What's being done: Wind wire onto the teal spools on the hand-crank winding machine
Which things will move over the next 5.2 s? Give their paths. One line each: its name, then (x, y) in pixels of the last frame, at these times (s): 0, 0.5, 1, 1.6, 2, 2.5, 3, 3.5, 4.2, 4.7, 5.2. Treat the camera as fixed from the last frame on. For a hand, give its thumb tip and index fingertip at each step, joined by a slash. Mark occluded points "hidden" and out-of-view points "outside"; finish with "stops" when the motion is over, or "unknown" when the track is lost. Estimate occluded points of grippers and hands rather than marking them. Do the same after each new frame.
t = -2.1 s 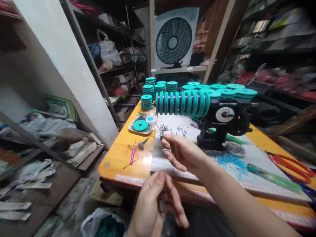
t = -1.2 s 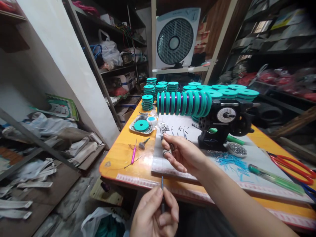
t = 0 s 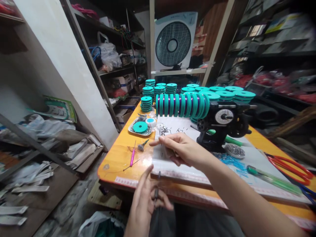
fishing line rig with dark sinker: (157, 192) (157, 170) (161, 170) (162, 190) (161, 192) (156, 192) (155, 195) (154, 191) (163, 164) (159, 180) (161, 188)
left hand: (149, 178)/(155, 167) (159, 148)/(165, 149) (162, 155)/(170, 166) (162, 175)/(170, 182) (162, 179)/(171, 185) (157, 178)/(166, 186) (157, 179)/(164, 193) (156, 180)/(163, 196) (163, 145)/(169, 153) (162, 158)/(168, 167) (163, 169)/(172, 177)
right hand: (160, 138)/(154, 151) (153, 141)/(160, 154) (162, 125)/(168, 135) (162, 125)/(169, 136) (162, 125)/(165, 138) (158, 175)/(159, 177) (156, 173)/(159, 176) (155, 171)/(156, 178) (167, 120)/(155, 129) (161, 119)/(169, 131) (161, 121)/(168, 133)

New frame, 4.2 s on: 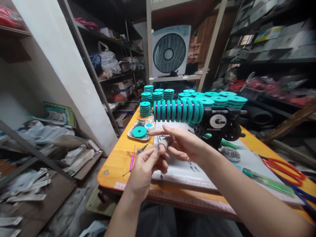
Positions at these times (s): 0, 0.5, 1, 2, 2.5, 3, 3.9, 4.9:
fishing line rig with dark sinker: (161, 168) (158, 184) (160, 191) hidden hidden hidden (155, 154) (155, 154)
fishing line rig with dark sinker: hidden hidden hidden hidden hidden (165, 146) (165, 193) (170, 195)
left hand: (161, 150)/(167, 158) (161, 162)/(167, 171) (162, 174)/(170, 181) (147, 174)/(141, 160) (167, 143)/(163, 131) (165, 142)/(167, 144) (163, 180)/(175, 198) (167, 186)/(175, 179)
right hand: (164, 126)/(154, 134) (159, 125)/(167, 137) (160, 126)/(166, 139) (164, 135)/(162, 128) (175, 96)/(181, 106) (178, 91)/(177, 90) (162, 145)/(169, 158) (164, 148)/(157, 160)

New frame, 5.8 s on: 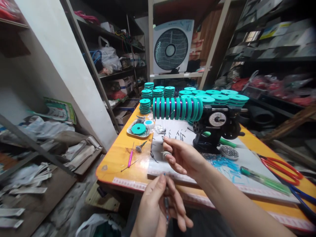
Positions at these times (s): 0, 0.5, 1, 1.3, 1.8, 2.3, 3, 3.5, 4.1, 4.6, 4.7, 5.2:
fishing line rig with dark sinker: (166, 203) (166, 198) (165, 194) (165, 197) (162, 186) (164, 165) (163, 184) (160, 189) (160, 191) (159, 193) stops
left hand: (163, 171)/(175, 190) (169, 184)/(177, 195) (165, 177)/(176, 185) (166, 182)/(173, 198) (163, 176)/(165, 169) (166, 152)/(173, 155) (162, 163)/(175, 175) (162, 176)/(169, 184) (161, 176)/(166, 197) (164, 176)/(166, 198) (163, 176)/(168, 195) (161, 178)/(173, 190)
right hand: (164, 139)/(169, 151) (165, 138)/(170, 151) (165, 138)/(171, 151) (166, 138)/(171, 150) (163, 138)/(155, 149) (159, 140)/(158, 152) (163, 134)/(170, 143) (159, 157)/(151, 159) (160, 171)/(159, 174) (160, 174)/(160, 178) (160, 173)/(160, 177) (162, 171)/(160, 176)

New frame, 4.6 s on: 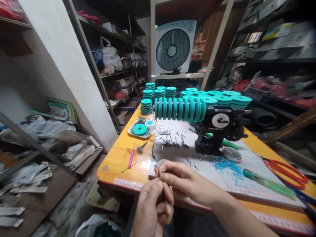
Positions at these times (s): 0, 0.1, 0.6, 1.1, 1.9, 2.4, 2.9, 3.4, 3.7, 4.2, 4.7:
fishing line rig with dark sinker: (162, 196) (163, 196) (164, 196) (165, 205) (162, 210) (164, 192) (163, 180) (165, 173) (166, 184) (162, 174) (164, 177)
left hand: (166, 178)/(169, 200) (166, 178)/(171, 197) (164, 180)/(176, 193) (166, 190)/(182, 205) (164, 197)/(172, 198) (161, 191)/(163, 182) (160, 146)/(169, 145) (168, 148)/(175, 155) (167, 160)/(177, 167) (161, 159)/(160, 164) (162, 166)/(163, 168)
right hand: (162, 176)/(162, 180) (162, 175)/(162, 179) (165, 173)/(162, 178) (164, 169)/(162, 172) (162, 179)/(159, 182) (164, 180)/(165, 184) (175, 154)/(171, 152) (167, 121)/(174, 133) (166, 121)/(173, 133) (167, 121)/(173, 133) (167, 127)/(163, 134)

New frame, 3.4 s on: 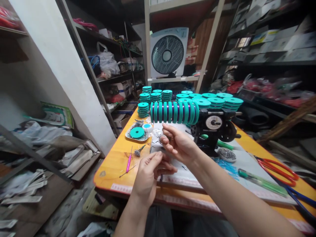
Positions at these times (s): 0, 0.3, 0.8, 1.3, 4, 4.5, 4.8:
fishing line rig with dark sinker: (161, 176) (162, 187) (159, 178) (161, 181) (147, 184) stops
fishing line rig with dark sinker: hidden hidden hidden hidden (167, 145) (170, 179) (165, 178)
left hand: (163, 151)/(170, 158) (163, 163)/(173, 170) (157, 162)/(156, 167) (158, 170)/(159, 172) (176, 147)/(167, 139) (167, 166)/(170, 159) (162, 171)/(170, 171)
right hand: (163, 125)/(169, 136) (162, 125)/(168, 136) (162, 125)/(168, 137) (162, 130)/(158, 138) unknown

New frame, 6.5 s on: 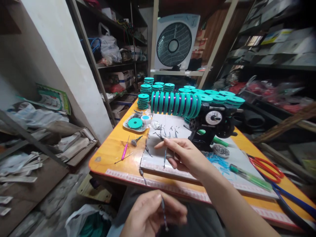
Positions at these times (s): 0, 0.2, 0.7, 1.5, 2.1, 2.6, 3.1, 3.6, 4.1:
fishing line rig with dark sinker: (163, 205) (156, 185) (161, 177) (160, 195) (162, 198) (160, 187) (159, 168) (160, 154) (160, 158)
left hand: (161, 191)/(175, 207) (160, 165)/(167, 152) (160, 151)/(172, 161) (162, 174)/(168, 192) (159, 182)/(170, 200) (155, 172)/(172, 180) (160, 148)/(165, 144) (162, 131)/(170, 136) (166, 131)/(170, 136)
right hand: (165, 139)/(157, 150) (163, 139)/(156, 147) (166, 136)/(154, 145) (165, 135)/(165, 147) (168, 135)/(168, 146) (169, 132)/(161, 144) (164, 137)/(160, 151) (167, 119)/(158, 123) (169, 117)/(160, 124)

